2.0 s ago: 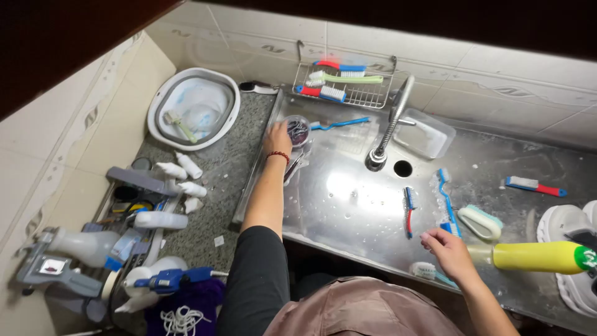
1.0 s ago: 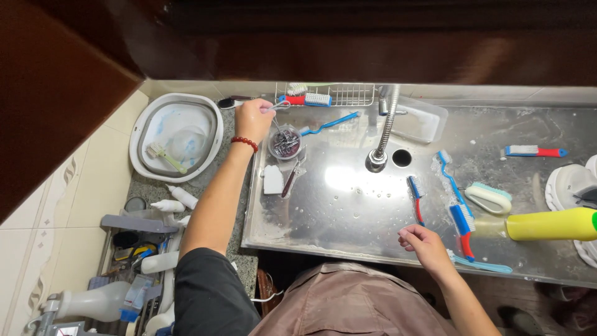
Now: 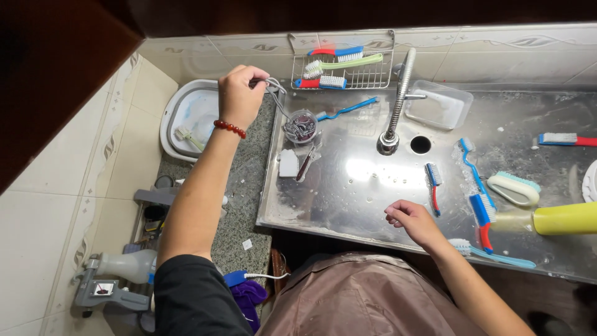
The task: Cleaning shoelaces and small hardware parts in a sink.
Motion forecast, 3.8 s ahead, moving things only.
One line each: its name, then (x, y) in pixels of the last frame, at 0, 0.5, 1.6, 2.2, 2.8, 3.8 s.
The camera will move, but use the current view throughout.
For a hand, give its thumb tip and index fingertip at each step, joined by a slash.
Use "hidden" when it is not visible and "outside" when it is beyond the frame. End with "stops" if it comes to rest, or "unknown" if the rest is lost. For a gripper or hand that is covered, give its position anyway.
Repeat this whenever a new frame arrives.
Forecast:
gray shoelaces: (276, 95) (299, 78) (346, 89) (369, 188) (373, 196) (373, 196)
left hand: (261, 76)/(263, 71) (283, 71)/(278, 65) (293, 124)/(296, 118) (276, 92)/(278, 90) (290, 119)/(293, 119) (288, 121)/(289, 117)
right hand: (388, 209)/(385, 214) (300, 116)/(301, 86) (384, 25)/(367, 31) (392, 197)/(392, 190) (415, 224)/(418, 215) (419, 227)/(415, 220)

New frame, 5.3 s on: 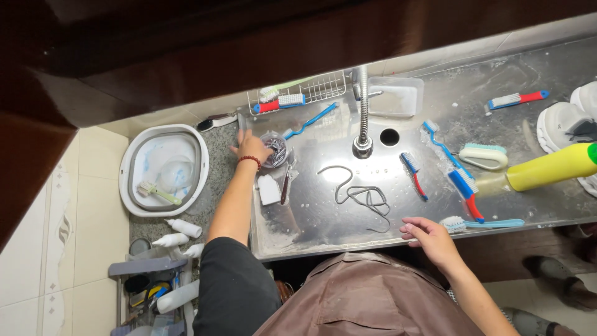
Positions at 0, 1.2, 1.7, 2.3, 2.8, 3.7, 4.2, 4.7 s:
gray shoelace: (272, 149) (275, 141) (301, 161) (353, 197) hidden hidden hidden hidden
left hand: (271, 154)/(263, 147) (264, 120)/(256, 114) (268, 135)/(262, 137) (324, 198)/(320, 192) (356, 203)/(354, 194) (350, 187)/(356, 195) (346, 186)/(354, 180) (351, 176)/(359, 185)
right hand: (410, 226)/(403, 221) (336, 192)/(331, 155) (334, 184)/(334, 184) (385, 198)/(383, 194) (374, 200)/(372, 192) (366, 190)/(358, 190) (362, 201)/(357, 197) (380, 113)/(375, 112)

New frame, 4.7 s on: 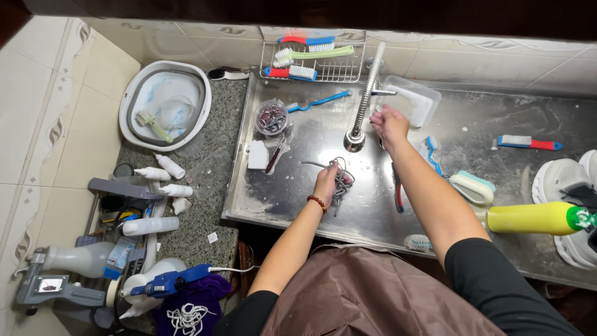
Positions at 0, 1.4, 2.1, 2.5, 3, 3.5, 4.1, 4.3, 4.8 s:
gray shoelaces: (340, 180) (357, 169) (351, 175) (357, 168) (357, 157) (368, 164) (359, 159) stops
left hand: (335, 161)/(340, 172) (353, 160)/(360, 156) (342, 139)/(340, 151) (349, 152)/(352, 148) (355, 153)/(363, 155) (365, 154)/(368, 152) (361, 150)/(365, 157) (365, 151)/(365, 153) (355, 150)/(363, 153)
right hand: (385, 108)/(381, 106) (359, 157)/(351, 157) (359, 172)/(347, 177) (359, 158)/(353, 151) (360, 161)/(358, 153) (378, 152)/(366, 148) (369, 146)/(359, 148) (368, 152)/(360, 153) (361, 152)/(352, 151)

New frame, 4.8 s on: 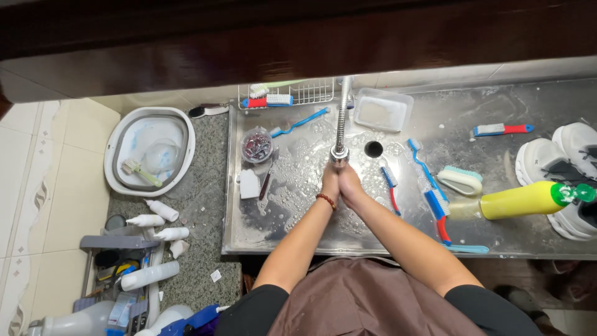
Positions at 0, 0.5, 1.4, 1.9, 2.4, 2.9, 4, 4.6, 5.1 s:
gray shoelaces: (340, 168) (345, 169) (352, 168) (342, 157) (348, 169) (343, 172) (346, 161) (348, 168) (345, 165)
left hand: (336, 160)/(344, 161) (336, 161)/(342, 160) (351, 162)/(355, 162) (349, 156)/(345, 145) (350, 156)/(345, 162) (320, 157)/(327, 153) (348, 155)/(355, 158) (338, 151)/(349, 151) (345, 158)/(346, 152)
right hand: (342, 161)/(334, 161) (355, 154)/(344, 157) (360, 156)/(349, 155) (352, 154)/(341, 157) (351, 155)/(339, 155) (351, 151)/(337, 152) (355, 135)/(344, 140) (369, 150)/(348, 153) (346, 170)/(349, 155)

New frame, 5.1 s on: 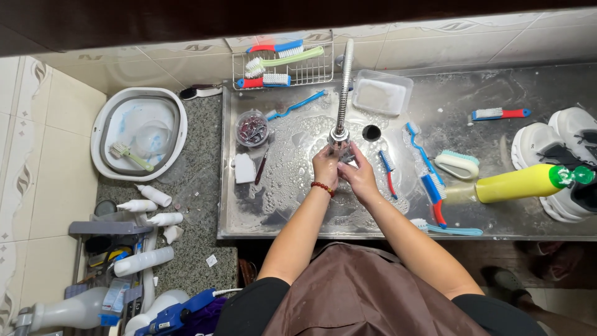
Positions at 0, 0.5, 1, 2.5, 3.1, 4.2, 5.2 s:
gray shoelaces: (341, 155) (343, 168) (345, 153) (336, 157) (330, 163) (339, 190) (322, 200)
small red and blue scrub brush: (388, 173) (388, 173) (388, 173) (388, 173) (388, 173) (388, 173) (400, 161)
chrome faucet lever: hidden hidden hidden hidden (338, 84) (357, 88) (357, 88)
left hand: (342, 148)/(343, 142) (335, 151)/(341, 157) (346, 145)/(349, 140) (322, 144)/(332, 145) (320, 146)/(334, 142) (321, 174)/(331, 176) (311, 187)/(320, 190)
right hand: (343, 161)/(346, 145) (346, 143)/(346, 150) (351, 132)/(337, 137) (335, 152)/(335, 148) (347, 109)/(337, 85) (355, 181)/(352, 177) (411, 169)/(407, 164)

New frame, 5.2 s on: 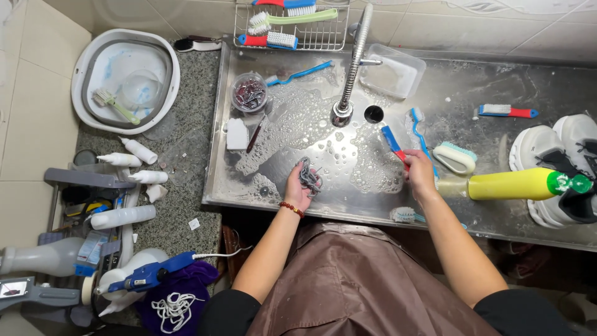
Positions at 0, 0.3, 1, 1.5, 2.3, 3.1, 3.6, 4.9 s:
gray shoelaces: (309, 177) (306, 180) (315, 161) (312, 148) (311, 156) (312, 148) (325, 165) (326, 175)
small red and blue scrub brush: (396, 147) (405, 93) (405, 80) (320, 165) (337, 159) (319, 165) (355, 167) (329, 169)
left hand: (299, 163)/(308, 167) (296, 167)/(303, 169) (296, 152)/(313, 148) (306, 143)/(315, 137) (289, 140)/(308, 146) (307, 147)/(320, 145) (323, 156)/(324, 158) (320, 185)/(321, 183)
right hand: (405, 156)/(402, 151) (409, 103)/(410, 99) (406, 87)/(411, 89) (326, 171)/(327, 157) (341, 168)/(343, 157) (324, 175)/(325, 161) (357, 174)/(358, 171) (340, 175)/(341, 163)

